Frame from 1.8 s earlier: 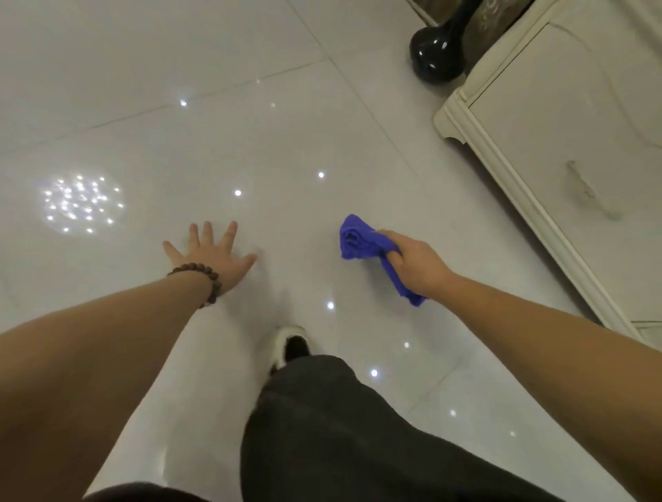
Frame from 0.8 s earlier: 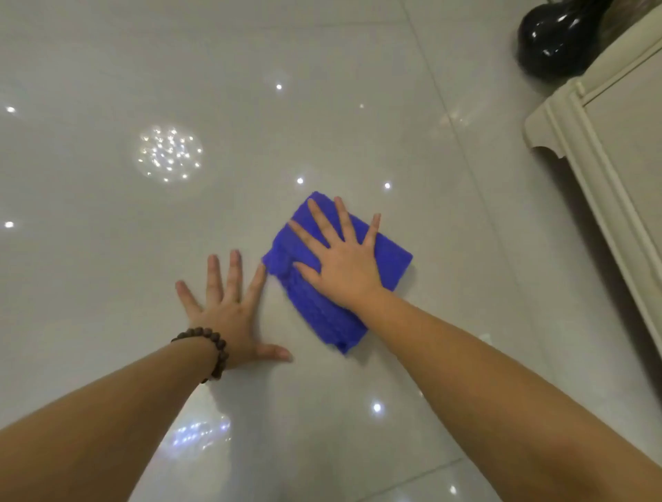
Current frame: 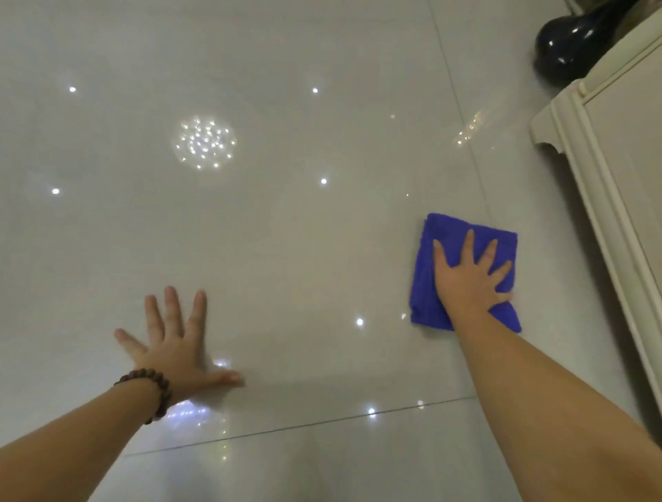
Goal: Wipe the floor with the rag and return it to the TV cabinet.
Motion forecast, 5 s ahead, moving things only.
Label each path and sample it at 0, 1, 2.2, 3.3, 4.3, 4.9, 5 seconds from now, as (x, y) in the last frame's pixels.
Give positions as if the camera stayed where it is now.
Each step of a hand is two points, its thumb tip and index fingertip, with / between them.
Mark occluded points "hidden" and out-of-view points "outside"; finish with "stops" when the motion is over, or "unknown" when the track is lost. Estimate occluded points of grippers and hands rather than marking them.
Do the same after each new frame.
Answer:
bright blue rag: (464, 273) (489, 418) outside outside (38, 315) (194, 443) outside
left hand: (247, 374)/(194, 290) (241, 386)/(197, 296) outside outside outside outside outside
right hand: (433, 243)/(470, 234) (458, 385)/(498, 371) outside outside (0, 337)/(19, 291) (153, 444)/(183, 396) outside/(161, 451)

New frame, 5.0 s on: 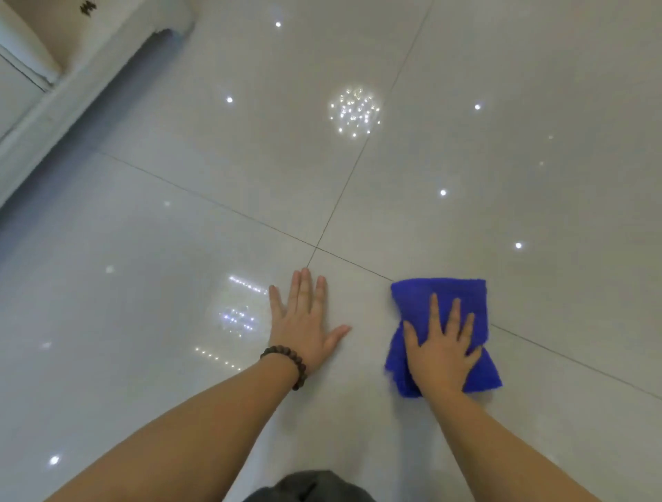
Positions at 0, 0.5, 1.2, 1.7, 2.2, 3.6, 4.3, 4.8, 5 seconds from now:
bright blue rag: (442, 333) (565, 404) outside outside (659, 435) outside outside outside outside
left hand: (347, 318)/(317, 273) (450, 348)/(431, 301) (483, 366)/(471, 317) (485, 366)/(472, 315) (487, 369)/(480, 318) outside/(522, 466) outside/(531, 473) outside/(531, 474) outside/(530, 473)
right hand: (408, 323)/(438, 298) (537, 381)/(569, 366) (644, 404)/outside outside (621, 416)/(652, 397) outside outside outside outside

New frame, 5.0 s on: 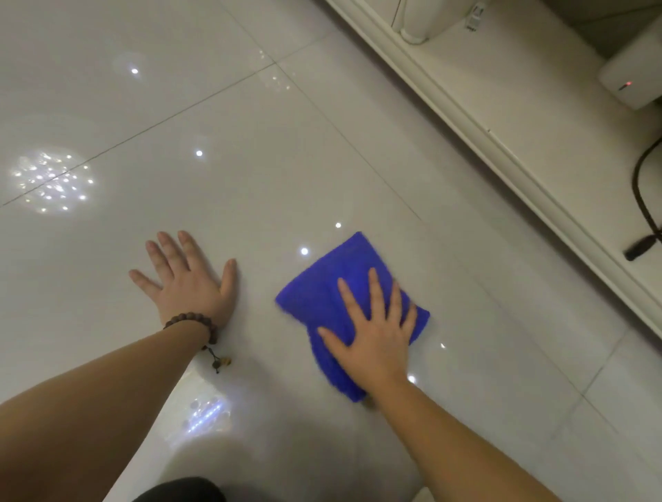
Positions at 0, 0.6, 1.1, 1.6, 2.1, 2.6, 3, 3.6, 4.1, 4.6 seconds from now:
bright blue rag: (351, 309) (227, 312) (91, 330) (99, 329) outside outside outside outside outside outside
left hand: (231, 261)/(181, 237) (61, 345)/outside (56, 357)/(5, 343) outside outside outside outside outside outside outside
right hand: (325, 323)/(348, 279) (211, 335)/(213, 288) (73, 365)/(63, 322) (77, 352)/(63, 307) outside outside outside outside outside outside

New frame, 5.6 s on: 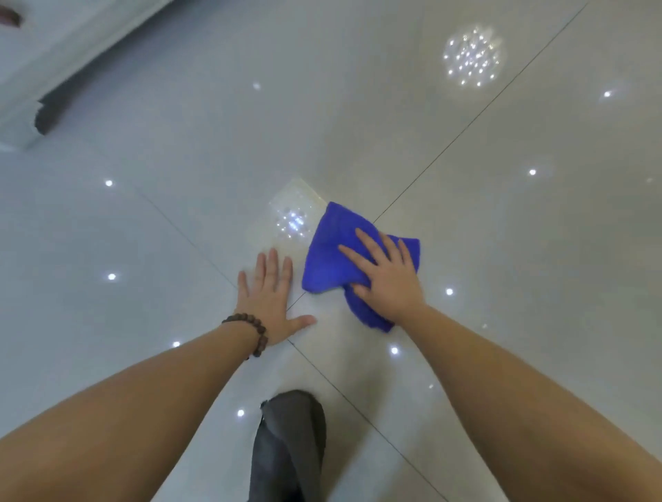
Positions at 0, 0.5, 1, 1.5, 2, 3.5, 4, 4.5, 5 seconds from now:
bright blue rag: (358, 261) (368, 310) (322, 302) (396, 342) (458, 395) outside outside (651, 488) outside
left hand: (316, 313)/(284, 256) (289, 349)/(266, 279) (305, 377)/(259, 301) (329, 393)/(290, 320) (430, 396)/(411, 343) (523, 489)/(534, 449) (530, 480)/(548, 445) (528, 477)/(547, 444) (532, 482)/(549, 444)
right hand: (351, 285)/(343, 250) (354, 325)/(356, 285) (319, 323)/(311, 284) (388, 362)/(392, 324) (444, 415)/(452, 378) outside outside (623, 469)/outside outside/(594, 492)

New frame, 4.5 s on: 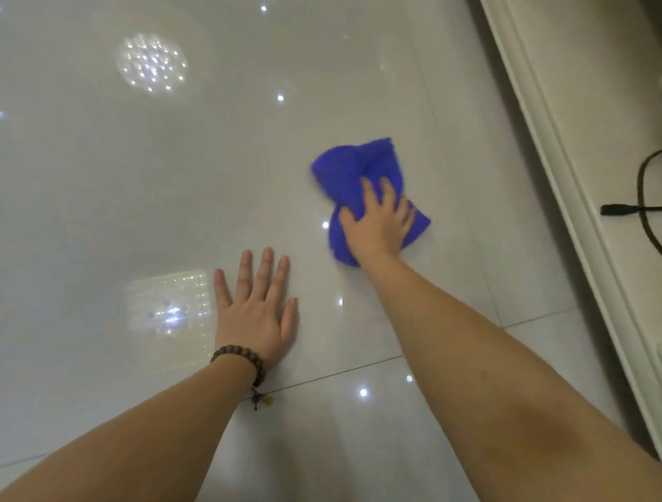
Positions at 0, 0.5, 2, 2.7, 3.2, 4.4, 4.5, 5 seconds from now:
bright blue rag: (368, 200) (359, 265) hidden hidden hidden hidden hidden hidden
right hand: (343, 210)/(364, 178) (344, 283)/(349, 247) unknown

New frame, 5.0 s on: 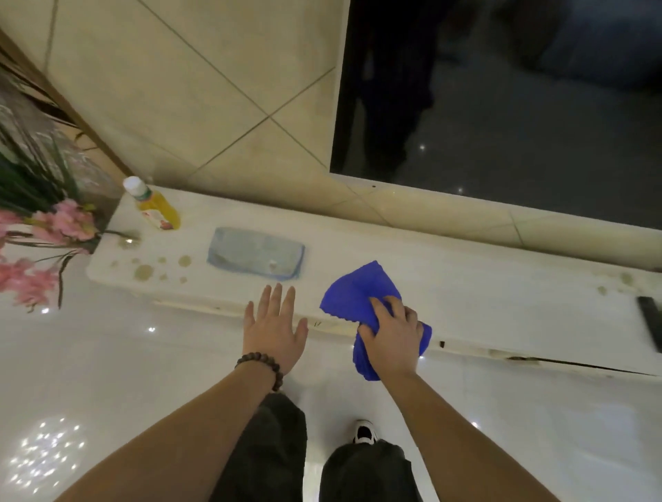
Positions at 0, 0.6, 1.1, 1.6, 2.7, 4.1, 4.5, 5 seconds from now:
bright blue rag: (373, 314) (351, 267) (345, 265) (342, 267) (364, 275) (362, 267) (386, 276) (379, 279)
left hand: (304, 312)/(290, 282) (304, 283)/(299, 260) (313, 302)/(307, 280) (316, 305)/(311, 279) (338, 305)/(334, 282) (370, 252)/(380, 252) (354, 272)/(354, 264) (366, 285)/(360, 262)
right hand: (366, 320)/(374, 299) (345, 268)/(354, 257) (335, 282)/(346, 266) (326, 296)/(327, 278) (410, 272)/(405, 272) (377, 270)/(385, 253) (441, 269)/(449, 255) (400, 287)/(407, 273)

